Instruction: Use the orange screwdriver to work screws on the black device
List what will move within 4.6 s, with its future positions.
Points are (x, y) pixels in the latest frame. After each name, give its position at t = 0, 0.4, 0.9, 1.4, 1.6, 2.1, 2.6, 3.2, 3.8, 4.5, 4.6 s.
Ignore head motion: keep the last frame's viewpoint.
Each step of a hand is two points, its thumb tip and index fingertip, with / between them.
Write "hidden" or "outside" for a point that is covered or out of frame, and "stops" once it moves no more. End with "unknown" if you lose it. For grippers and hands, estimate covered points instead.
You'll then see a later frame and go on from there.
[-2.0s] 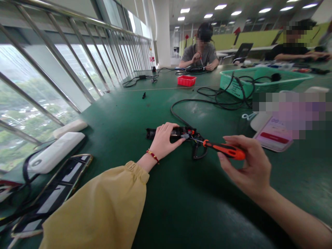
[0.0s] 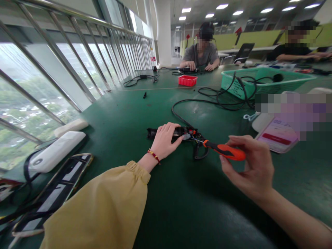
orange and black screwdriver: (218, 147) (218, 149) (217, 154) (219, 147) (218, 154) (206, 158) (197, 172) (194, 169) stops
black corded device: (174, 133) (174, 133) (174, 133) (175, 133) (174, 133) (174, 132) (160, 136) (106, 132) (96, 131) (175, 130) (178, 128)
left hand: (183, 137)/(181, 129) (184, 138)/(180, 129) (182, 136)/(180, 128) (183, 136)/(181, 129) (184, 137)/(180, 130) (176, 134)/(176, 125) (160, 141)/(156, 135) (112, 136)/(103, 133) (102, 132)/(91, 128) (172, 136)/(173, 127) (176, 133)/(178, 123)
right hand: (220, 157)/(227, 141) (218, 158)/(223, 145) (215, 159)/(216, 151) (220, 157)/(224, 143) (217, 158)/(218, 150) (203, 171)/(198, 161) (201, 190)/(191, 179) (202, 186)/(189, 176) stops

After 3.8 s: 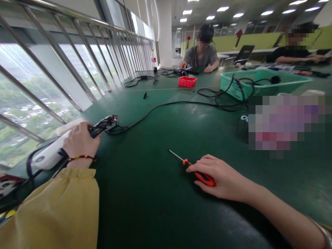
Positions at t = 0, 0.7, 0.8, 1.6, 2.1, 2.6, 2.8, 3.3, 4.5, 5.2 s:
orange and black screwdriver: (192, 167) (191, 166) (192, 166) (192, 165) (216, 149) (210, 153) (210, 153) (208, 159) (211, 161) (209, 166)
black corded device: (97, 129) (173, 130) (176, 127) (177, 127) (177, 127) (175, 128) (172, 128) (169, 130) stops
small black screw: hidden (124, 127) (124, 127) (157, 137) (181, 144) (180, 145) (180, 145) (180, 145) hidden hidden
left hand: (103, 131)/(93, 126) (171, 135)/(171, 127) (175, 132)/(176, 123) (129, 135)/(133, 136) (180, 145)/(181, 144) (168, 132)/(170, 122) (166, 131)/(167, 124) (162, 131)/(165, 126) (173, 132)/(175, 132) (173, 135)/(177, 133)
right hand: (198, 183)/(187, 174) (197, 181)/(187, 172) (198, 181)/(187, 172) (198, 181)/(187, 172) (212, 153)/(209, 149) (207, 157)/(203, 152) (208, 158)/(204, 153) (207, 164)/(203, 160) (208, 165)/(205, 164) (205, 173)/(201, 170)

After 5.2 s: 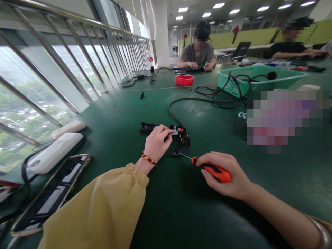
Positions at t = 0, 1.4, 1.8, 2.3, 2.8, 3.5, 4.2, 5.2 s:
orange and black screwdriver: (205, 165) (205, 163) (209, 147) (207, 148) (209, 149) (208, 149) (210, 144) (207, 149)
left hand: (170, 135)/(174, 132) (177, 136)/(177, 131) (169, 138)/(165, 127) (173, 142)/(166, 132) stops
right hand: (202, 172)/(198, 169) (203, 168)/(200, 163) (210, 156)/(207, 150) (208, 155)/(204, 150) (210, 154)/(206, 150) (209, 155)/(205, 150) (213, 151)/(214, 140) (212, 154)/(214, 141)

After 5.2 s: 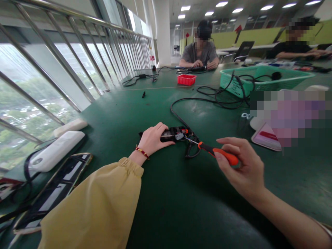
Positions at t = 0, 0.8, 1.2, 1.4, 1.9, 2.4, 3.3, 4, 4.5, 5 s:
right hand: (217, 155)/(220, 142) (216, 156)/(225, 138) (216, 156)/(223, 140) (214, 156)/(215, 147) (217, 155)/(224, 140) (214, 157)/(216, 148) (214, 156)/(217, 146) (213, 157)/(215, 149) (216, 156)/(222, 141) (212, 157)/(214, 146)

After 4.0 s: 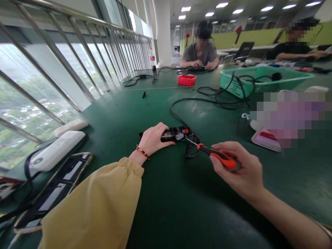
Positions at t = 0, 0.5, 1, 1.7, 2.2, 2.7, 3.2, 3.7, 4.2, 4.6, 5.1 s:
orange and black screwdriver: (210, 151) (212, 146) (211, 152) (211, 143) (211, 146) (210, 149) (210, 146) (213, 145) (217, 151) (218, 147) (217, 151)
left hand: (175, 143)/(168, 133) (175, 143)/(168, 133) (175, 143)/(168, 132) (208, 186)/(203, 182) unknown
right hand: (213, 158)/(216, 149) (216, 157)/(222, 141) (213, 157)/(214, 146) (215, 152)/(221, 138) (214, 152)/(218, 142) (211, 155)/(213, 146) (213, 153)/(216, 142) (217, 154)/(223, 141) (216, 154)/(219, 145) (223, 149)/(220, 146) (219, 153)/(222, 142)

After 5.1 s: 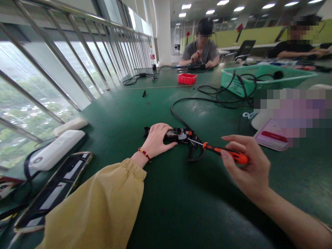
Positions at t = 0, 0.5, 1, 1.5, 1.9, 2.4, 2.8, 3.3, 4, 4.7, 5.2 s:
orange and black screwdriver: (218, 150) (217, 145) (217, 152) (217, 145) (217, 145) (216, 153) (298, 136) (277, 155) (217, 150) stops
right hand: (221, 153)/(223, 141) (223, 153)/(230, 138) (219, 153)/(220, 145) (222, 153)/(230, 139) (222, 154)/(230, 139) (213, 156)/(208, 154) (289, 130)/(297, 108) (266, 150)/(278, 142) (222, 148)/(218, 151) (219, 151)/(217, 146) (219, 154)/(226, 140)

